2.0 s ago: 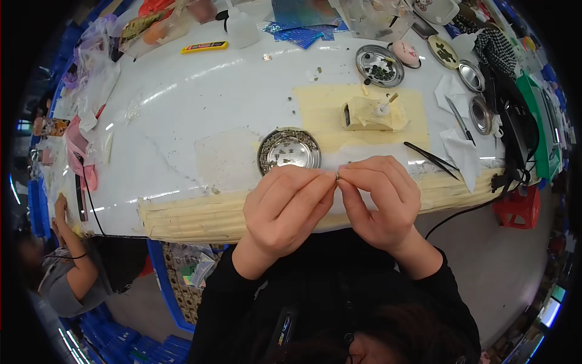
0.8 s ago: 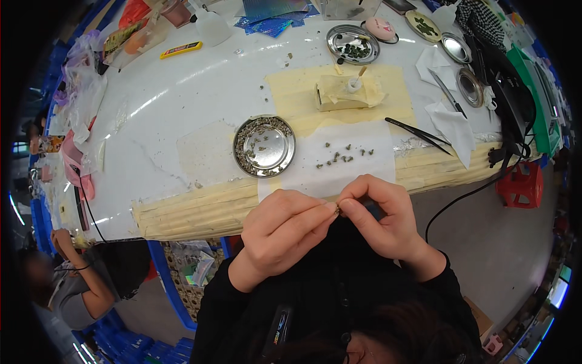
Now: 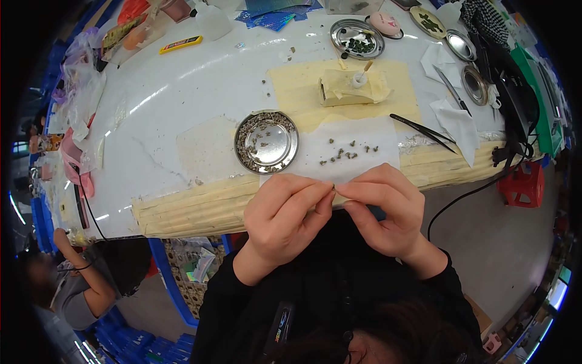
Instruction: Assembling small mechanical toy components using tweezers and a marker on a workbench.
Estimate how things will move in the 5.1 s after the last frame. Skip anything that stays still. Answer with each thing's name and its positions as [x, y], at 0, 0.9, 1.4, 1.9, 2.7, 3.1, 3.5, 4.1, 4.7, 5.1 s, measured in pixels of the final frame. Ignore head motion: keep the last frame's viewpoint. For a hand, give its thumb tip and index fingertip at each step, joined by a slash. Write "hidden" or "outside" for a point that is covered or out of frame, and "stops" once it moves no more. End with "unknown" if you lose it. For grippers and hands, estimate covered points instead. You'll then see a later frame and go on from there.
tiny metal component: [334, 187] [336, 188] [319, 137] hidden hidden [304, 166] [315, 161] stops
left hand: [323, 191]/[324, 184] [327, 191]/[326, 185] [307, 146]/[309, 137] [255, 86]/[254, 81] [264, 78]/[257, 72] [293, 170]/[275, 162] [298, 170]/[298, 153] [298, 170]/[298, 161] [304, 172]/[303, 164] [304, 175]/[300, 168]
right hand: [349, 198]/[349, 185] [352, 200]/[342, 180] [375, 173]/[371, 151] [373, 170]/[369, 159] [353, 166]/[350, 153] [324, 171]/[322, 157] [331, 164]/[330, 154] [324, 160]/[321, 150] [325, 157]/[325, 154] [325, 159]/[326, 155]

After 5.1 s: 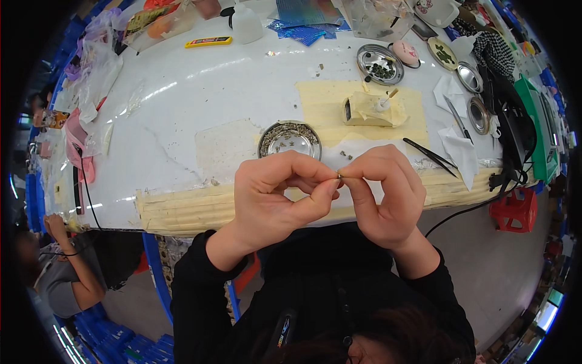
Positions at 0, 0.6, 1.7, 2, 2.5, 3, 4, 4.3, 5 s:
left hand: [330, 185]/[327, 179] [330, 179]/[335, 169] [332, 189]/[332, 189] [332, 191]/[331, 191] [330, 193]/[330, 193] [327, 189]/[325, 190] [324, 175]/[324, 177] [275, 136]/[275, 136] [262, 112]/[267, 106]
right hand: [349, 173]/[353, 170] [359, 173]/[360, 163] [348, 180]/[355, 174] [347, 179]/[353, 177] [345, 181]/[352, 175] [346, 174]/[351, 176] [355, 172]/[359, 168] [366, 170]/[369, 166] [364, 168]/[365, 160]

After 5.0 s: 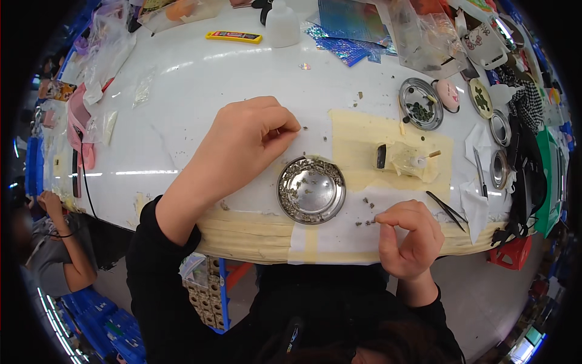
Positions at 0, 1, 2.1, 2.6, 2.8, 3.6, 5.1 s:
black tweezers: [447, 208] [447, 208] [447, 208] [447, 208] [447, 208] [446, 207] [435, 232]
tiny metal component: hidden hidden [375, 235] [371, 227] [367, 216] [360, 213] [367, 207]
left hand: [287, 136]/[293, 130] [312, 166]/[316, 163] [366, 243]/[371, 235] [360, 234]/[363, 227] [356, 221]/[360, 215] [350, 217]/[352, 213] [356, 210]/[359, 204]
right hand: [383, 219]/[388, 215] [387, 212]/[391, 209] [383, 239]/[378, 224] [379, 231]/[381, 225] [379, 236]/[389, 234] [446, 214]/[455, 208] [427, 235]/[411, 222]

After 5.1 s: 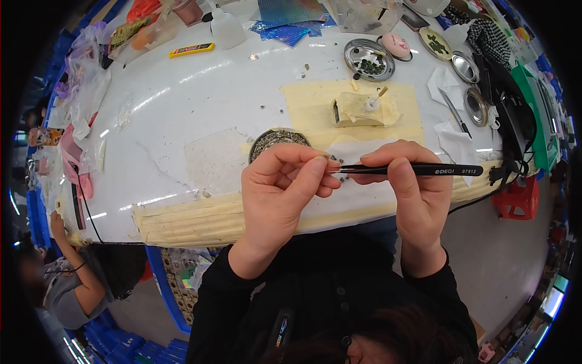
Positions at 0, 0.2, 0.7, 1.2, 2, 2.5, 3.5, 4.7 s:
black tweezers: [409, 169] [408, 164] [407, 155] [411, 160] [395, 185] [369, 192] [376, 165] [305, 70]
tiny metal component: [326, 157] [327, 158] [330, 161] [324, 157] [323, 170] [326, 170] [291, 186] [262, 175]
left hand: [317, 163]/[318, 157] [316, 164]/[320, 157] [321, 168]/[323, 159] [313, 163]/[318, 158] [316, 179]/[315, 168] [318, 179]/[318, 165] [277, 188]/[273, 179] [251, 179]/[256, 171]
right hand: [391, 166]/[372, 158] [391, 157]/[371, 154] [394, 145]/[369, 153] [418, 156]/[382, 146] [364, 190]/[366, 171] [344, 186]/[346, 175] [347, 154]/[354, 115] [293, 90]/[322, 99]

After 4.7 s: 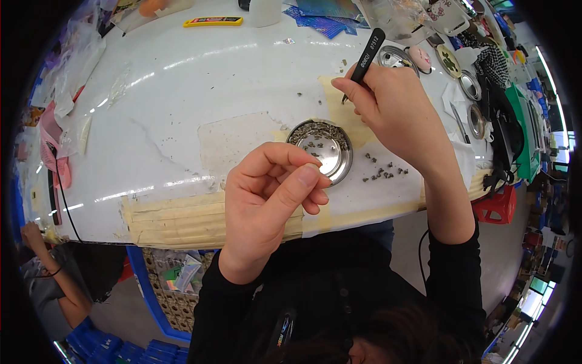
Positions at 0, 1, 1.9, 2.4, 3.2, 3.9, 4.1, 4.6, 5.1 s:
black tweezers: [363, 66] [437, 158] [390, 144] [353, 155] [366, 157] [362, 162] [362, 164] [381, 161] [380, 156]
tiny metal component: [318, 167] [229, 116] [193, 153] [189, 161] [185, 158] stops
left hand: [306, 170]/[309, 162] [215, 127]/[227, 115] [186, 157]/[196, 149] [183, 166]/[191, 155] [177, 164]/[188, 149] stops
right hand: [342, 83]/[365, 97] [411, 152]/[396, 136] [351, 146]/[349, 129] [326, 188]/[342, 146] [337, 195]/[346, 136] [326, 170]/[326, 149] [326, 171]/[327, 152] [346, 170]/[350, 151] unknown

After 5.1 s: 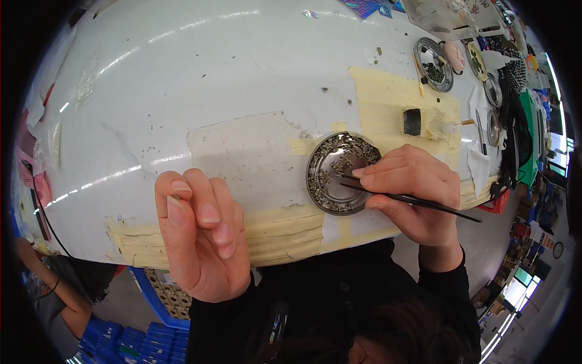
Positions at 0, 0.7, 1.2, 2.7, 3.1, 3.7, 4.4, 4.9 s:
black tweezers: [419, 187] [420, 183] [424, 187] [421, 194] [425, 197] [393, 181] [499, 205] [489, 208]
steel dish of small metal parts: [344, 173] [344, 173] [344, 173] [344, 173] [344, 173] [344, 173] [468, 199] [459, 210]
tiny metal component: [175, 197] [174, 197] [173, 197] hidden hidden [175, 187] [161, 182] [142, 185]

